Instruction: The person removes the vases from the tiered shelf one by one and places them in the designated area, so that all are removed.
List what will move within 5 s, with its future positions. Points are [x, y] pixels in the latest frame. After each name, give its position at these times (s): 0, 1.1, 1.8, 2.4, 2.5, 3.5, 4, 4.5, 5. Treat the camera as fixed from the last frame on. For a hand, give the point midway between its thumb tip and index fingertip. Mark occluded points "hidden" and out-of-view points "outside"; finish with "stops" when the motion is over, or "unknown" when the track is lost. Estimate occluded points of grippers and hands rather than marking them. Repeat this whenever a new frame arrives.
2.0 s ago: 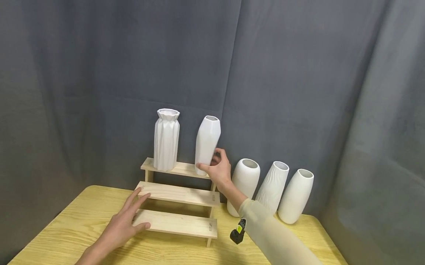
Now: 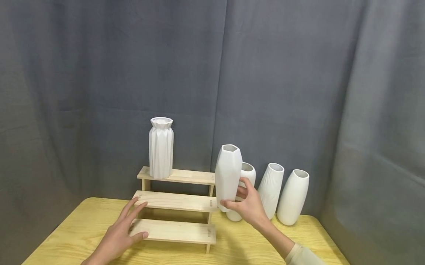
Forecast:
white faceted vase with pentagonal opening: [228, 177] [265, 202] [278, 209] [283, 210] stops
right hand: [227, 187] [260, 208] [272, 214] [276, 216] [277, 216] [282, 229] [273, 228] [256, 213] [238, 206]

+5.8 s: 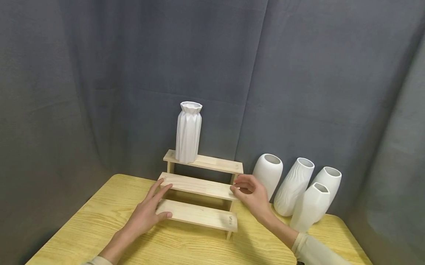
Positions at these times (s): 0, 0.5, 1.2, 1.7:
right hand: [233, 181] [216, 160] [193, 145] [189, 144]

